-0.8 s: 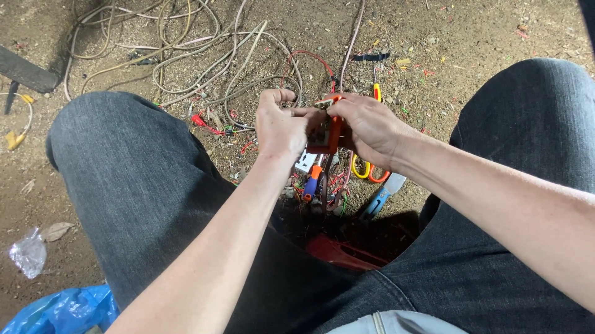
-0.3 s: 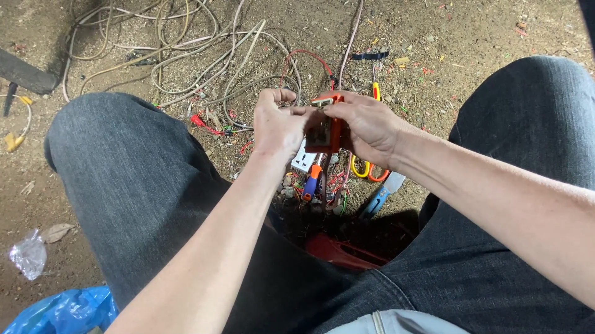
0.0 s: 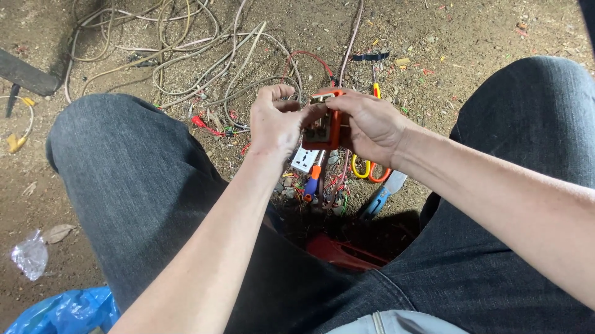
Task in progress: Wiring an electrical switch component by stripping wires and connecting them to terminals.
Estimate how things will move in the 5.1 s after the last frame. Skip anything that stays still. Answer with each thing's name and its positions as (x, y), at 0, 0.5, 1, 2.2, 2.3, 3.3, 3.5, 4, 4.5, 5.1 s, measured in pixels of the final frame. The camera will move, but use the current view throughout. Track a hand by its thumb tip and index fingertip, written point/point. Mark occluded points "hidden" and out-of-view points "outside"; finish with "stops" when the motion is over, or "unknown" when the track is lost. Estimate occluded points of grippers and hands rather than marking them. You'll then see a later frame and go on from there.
orange electrical switch housing: (322, 122) (323, 117) (316, 122) (311, 129) (312, 129) (318, 127) (319, 123) (317, 102) (317, 101) (323, 110)
pinkish electrical cable: (324, 176) (326, 175) (319, 175) (308, 180) (309, 180) (318, 175) (317, 174) (340, 168) (339, 167) (323, 170)
left hand: (319, 107)/(292, 92) (328, 102)/(316, 112) (325, 100)/(312, 109) (313, 114)/(311, 120) (313, 113)/(311, 120) (319, 108)/(316, 110) (318, 106)/(308, 106) (316, 100)/(305, 88) (316, 102)/(309, 90) (313, 107)/(305, 92)
right hand: (330, 104)/(317, 92) (333, 97)/(317, 86) (328, 99)/(316, 99) (327, 113)/(324, 109) (328, 111)/(329, 106) (333, 108)/(327, 108) (335, 109)/(332, 108) (331, 97)/(331, 100) (332, 106)/(333, 115) (334, 96)/(341, 114)

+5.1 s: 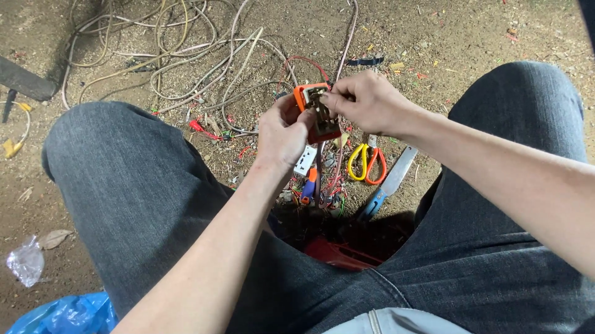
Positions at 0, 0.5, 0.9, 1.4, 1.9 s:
orange electrical switch housing: (318, 112) (320, 113) (319, 115) (314, 111) (306, 101)
left hand: (308, 110)/(300, 94) (311, 107)/(320, 108) (308, 104)/(315, 101) (305, 102)/(313, 101) (302, 90)/(307, 92)
right hand: (328, 98)/(336, 116) (322, 98)/(332, 82) (315, 93)/(323, 96) (325, 81)/(331, 100) (321, 78)/(319, 94)

